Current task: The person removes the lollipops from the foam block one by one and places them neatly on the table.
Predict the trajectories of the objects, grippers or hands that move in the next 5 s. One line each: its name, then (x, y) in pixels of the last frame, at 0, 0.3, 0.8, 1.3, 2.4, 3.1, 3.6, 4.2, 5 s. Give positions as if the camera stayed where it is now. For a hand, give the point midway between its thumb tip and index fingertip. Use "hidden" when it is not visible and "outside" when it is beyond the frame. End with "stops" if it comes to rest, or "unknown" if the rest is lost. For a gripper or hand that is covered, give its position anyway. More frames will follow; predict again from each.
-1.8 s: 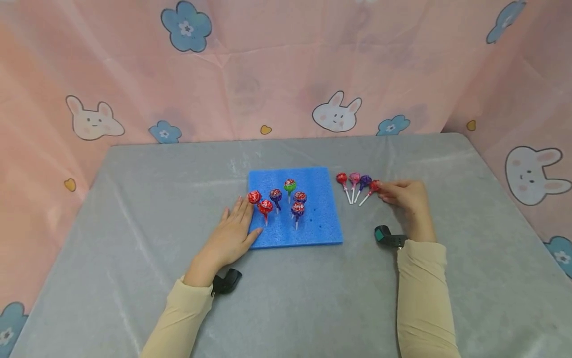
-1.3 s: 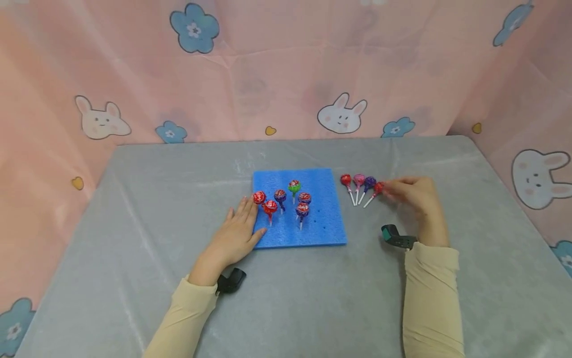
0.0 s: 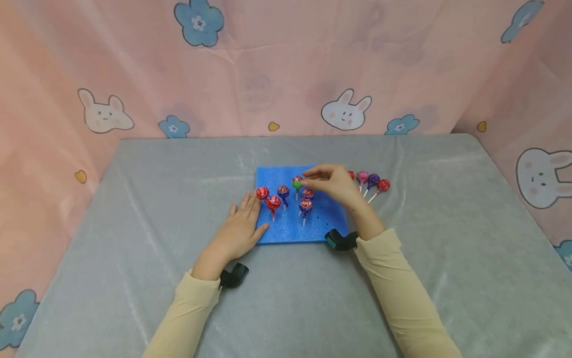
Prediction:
green lollipop: (298, 184) (297, 184) (298, 184) (299, 184) (305, 178) (319, 175) (346, 174) (380, 171) (395, 187)
right hand: (311, 179) (305, 182) (305, 182) (306, 181) (315, 175) (331, 172) (355, 171) (391, 167) (405, 183)

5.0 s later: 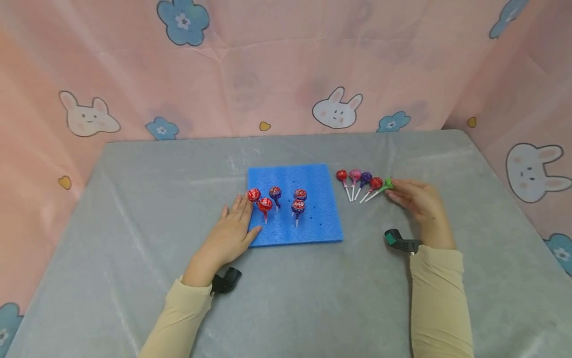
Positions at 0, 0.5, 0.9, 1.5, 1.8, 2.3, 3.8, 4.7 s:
right hand: (397, 181) (396, 183) (396, 182) (396, 185) (398, 184) (396, 175) (316, 189) (310, 194)

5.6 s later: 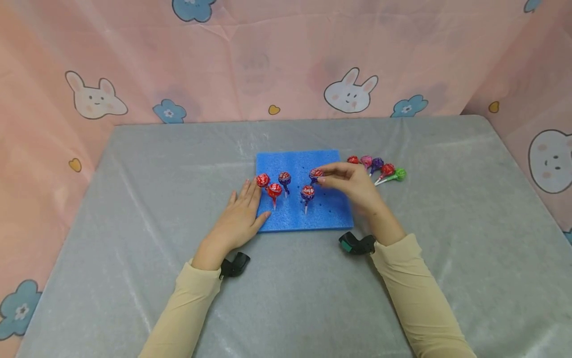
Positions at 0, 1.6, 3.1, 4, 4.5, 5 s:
purple lollipop: (315, 177) (353, 173) (363, 187) (355, 190) stops
right hand: (325, 177) (364, 170) (373, 183) (371, 188) (368, 199) (369, 199)

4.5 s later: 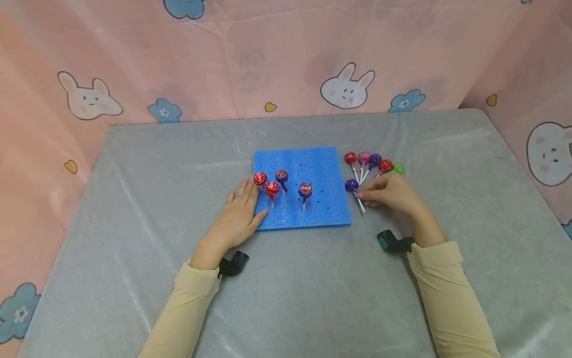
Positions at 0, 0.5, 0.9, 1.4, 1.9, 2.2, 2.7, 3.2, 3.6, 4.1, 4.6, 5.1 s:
purple lollipop: (305, 192) (305, 192) (305, 192) (305, 192) (305, 192) (305, 192) (305, 192) (305, 193) (305, 192) (309, 188) (315, 184) (341, 179)
right hand: (366, 195) (367, 196) (369, 191) (351, 184) (328, 185) (320, 190) (317, 192) (316, 192) (317, 193) (320, 188) (326, 185) (351, 180)

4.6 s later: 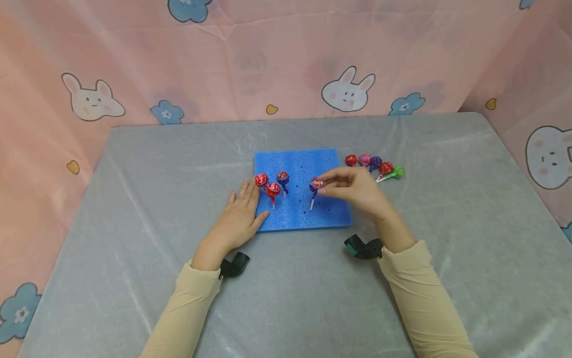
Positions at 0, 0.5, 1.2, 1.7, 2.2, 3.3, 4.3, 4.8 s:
purple lollipop: (316, 186) (342, 181) (375, 174) (373, 181) (370, 186) (365, 189) stops
right hand: (327, 187) (352, 182) (383, 173) (382, 180) (379, 183) (375, 185) (380, 182) (362, 176)

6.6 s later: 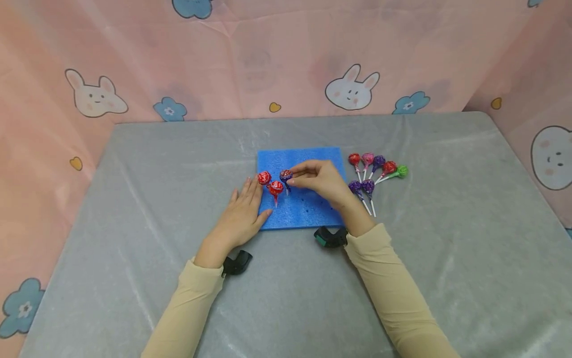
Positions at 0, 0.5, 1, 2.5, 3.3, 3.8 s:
purple lollipop: (286, 178) (286, 178) (287, 177) (294, 170) (336, 169) (365, 171)
right hand: (298, 178) (295, 179) (296, 178) (304, 170) (344, 170) (375, 171)

